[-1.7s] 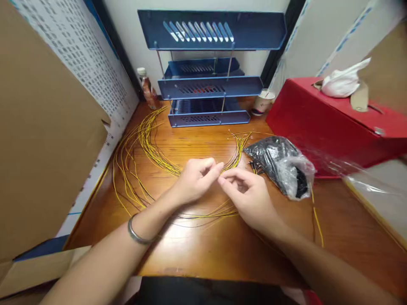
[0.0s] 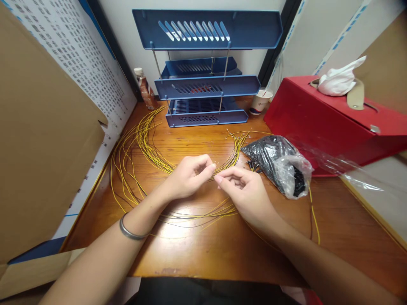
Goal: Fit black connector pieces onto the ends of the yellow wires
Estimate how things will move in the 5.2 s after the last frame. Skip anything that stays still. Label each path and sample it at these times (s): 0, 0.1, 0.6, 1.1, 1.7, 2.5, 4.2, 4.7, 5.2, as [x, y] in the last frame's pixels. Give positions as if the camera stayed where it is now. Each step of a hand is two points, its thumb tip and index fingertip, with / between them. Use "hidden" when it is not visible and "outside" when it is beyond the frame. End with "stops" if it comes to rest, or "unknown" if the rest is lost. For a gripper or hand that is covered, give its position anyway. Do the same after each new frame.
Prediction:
single yellow wire: [248, 226] [248, 226] [250, 226] [250, 225] [244, 220] [245, 222] [313, 233] [262, 236] [257, 230]
left hand: [217, 166]/[208, 179] [217, 166]/[206, 179] [218, 165]/[220, 162] [220, 167]/[215, 172] [219, 170]/[213, 176] [217, 164]/[207, 180] unknown
right hand: [216, 178]/[214, 183] [216, 178]/[214, 183] [220, 173]/[218, 177] [220, 175]/[218, 178] [219, 175]/[217, 180] [219, 179]/[215, 183] [212, 173]/[212, 177] [213, 173]/[215, 174] [219, 170]/[219, 171]

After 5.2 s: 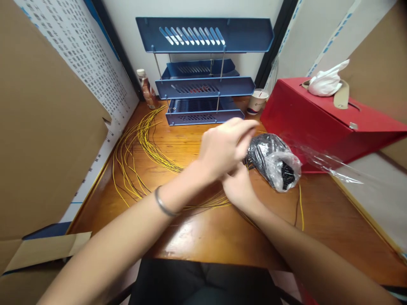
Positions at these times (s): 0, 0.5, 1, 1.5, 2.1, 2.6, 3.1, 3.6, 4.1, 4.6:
single yellow wire: [245, 218] [213, 161] [222, 183] [222, 185] [222, 199] [224, 200] stops
small black connector piece: hidden hidden [204, 146] [202, 150] [205, 155] [208, 156] [208, 158] [210, 160] stops
left hand: [254, 132]/[262, 128] [208, 147]/[206, 146] [205, 148]/[208, 144] [210, 151]/[202, 150] [208, 148]/[205, 156] [211, 151]/[207, 156] [212, 153]/[208, 158] [215, 155]/[211, 159] stops
right hand: [213, 164]/[213, 165] [213, 162]/[213, 168] [213, 163]/[213, 168] [212, 163]/[212, 167] [210, 164]/[210, 171] [211, 164]/[212, 172] [211, 165]/[213, 173] [211, 164]/[213, 173] [212, 162]/[214, 172] [210, 163]/[211, 170]

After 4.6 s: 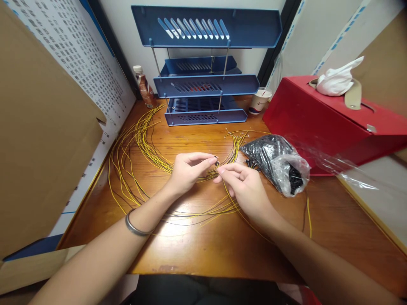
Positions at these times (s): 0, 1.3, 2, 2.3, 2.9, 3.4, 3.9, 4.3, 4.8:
single yellow wire: [234, 208] [233, 204] [232, 201] [232, 200] [231, 199] [215, 166] [225, 183] [215, 164] [218, 166]
small black connector piece: [217, 162] [216, 161] [214, 160] [217, 164] [216, 163] [213, 157] [217, 159] [210, 152] [215, 156]
left hand: [218, 161]/[217, 162] [218, 160]/[217, 161] [216, 159]/[215, 160] [220, 162]/[217, 164] [220, 161]/[217, 162] [214, 154]/[212, 156] [222, 162]/[216, 161] [216, 153]/[211, 154] [221, 160]/[215, 160]

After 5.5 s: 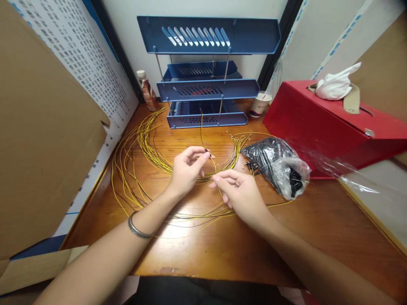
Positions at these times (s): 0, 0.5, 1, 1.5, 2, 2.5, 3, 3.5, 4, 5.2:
single yellow wire: [215, 168] [216, 167] [219, 167] [213, 169] [217, 168] [216, 167] [221, 158] [215, 166] stops
small black connector piece: [207, 151] [211, 154] [215, 158] [207, 152] [214, 157] [211, 154] [216, 159] [210, 153] [215, 158] [213, 160]
left hand: [214, 154]/[207, 153] [217, 158]/[212, 156] [221, 163]/[216, 163] [214, 156]/[209, 154] [219, 162]/[215, 161] [217, 159]/[212, 158] [222, 165]/[216, 163] [216, 157]/[211, 157] [220, 163]/[214, 162] [220, 159]/[212, 162]
right hand: [212, 176]/[212, 182] [215, 172]/[216, 181] [216, 171]/[217, 179] [210, 174]/[213, 184] [215, 172]/[218, 181] stops

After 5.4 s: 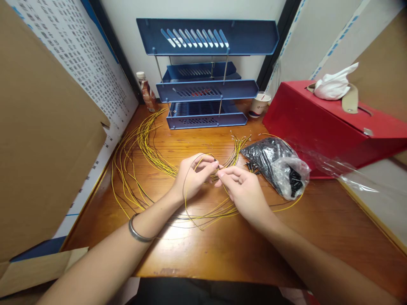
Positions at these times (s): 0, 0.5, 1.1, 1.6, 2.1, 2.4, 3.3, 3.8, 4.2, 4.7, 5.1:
small black connector piece: [216, 160] [209, 155] [206, 153] [216, 160] [207, 152] [206, 151] [213, 157] [216, 161] [210, 155] stops
left hand: [223, 163]/[215, 165] [216, 155]/[209, 158] [212, 154]/[206, 157] [223, 164]/[216, 165] [212, 154]/[207, 157] [212, 155]/[205, 154] [218, 160]/[212, 160] [223, 165]/[215, 165] [215, 157]/[209, 159] [214, 156]/[204, 157] [211, 158]/[215, 155]
right hand: [217, 171]/[217, 179] [214, 173]/[216, 181] [213, 176]/[213, 185] [215, 173]/[215, 185] [214, 175]/[214, 186] [214, 177]/[215, 187] [216, 175]/[218, 189] [217, 173]/[217, 186] [216, 174]/[218, 183] [213, 177]/[214, 188] [213, 177]/[213, 184]

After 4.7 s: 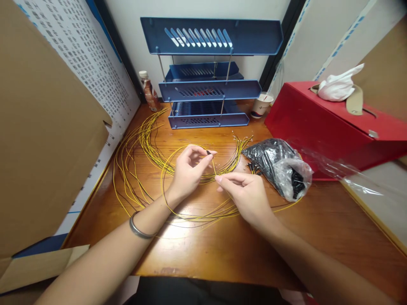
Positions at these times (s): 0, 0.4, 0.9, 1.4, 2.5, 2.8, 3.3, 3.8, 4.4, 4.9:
single yellow wire: [214, 169] [214, 169] [217, 164] [220, 160] [216, 169] [217, 168] [222, 169] [215, 165] [217, 169] [218, 169]
small black connector piece: [209, 152] [210, 155] [209, 155] [210, 155] [215, 156] [216, 158] [220, 165] [210, 154] [211, 154] [213, 154]
left hand: [216, 156]/[206, 156] [214, 158]/[217, 155] [213, 158]/[219, 154] [215, 159]/[220, 154] [217, 162]/[220, 154] [217, 163]/[222, 156] [222, 169]/[228, 165] [214, 158]/[214, 150] [218, 161]/[216, 152] [220, 162]/[217, 153]
right hand: [215, 177]/[216, 188] [215, 177]/[215, 184] [220, 171]/[219, 175] [223, 167]/[223, 172] [216, 173]/[215, 179] [216, 173]/[217, 180] [219, 171]/[219, 176] [217, 173]/[218, 179] stops

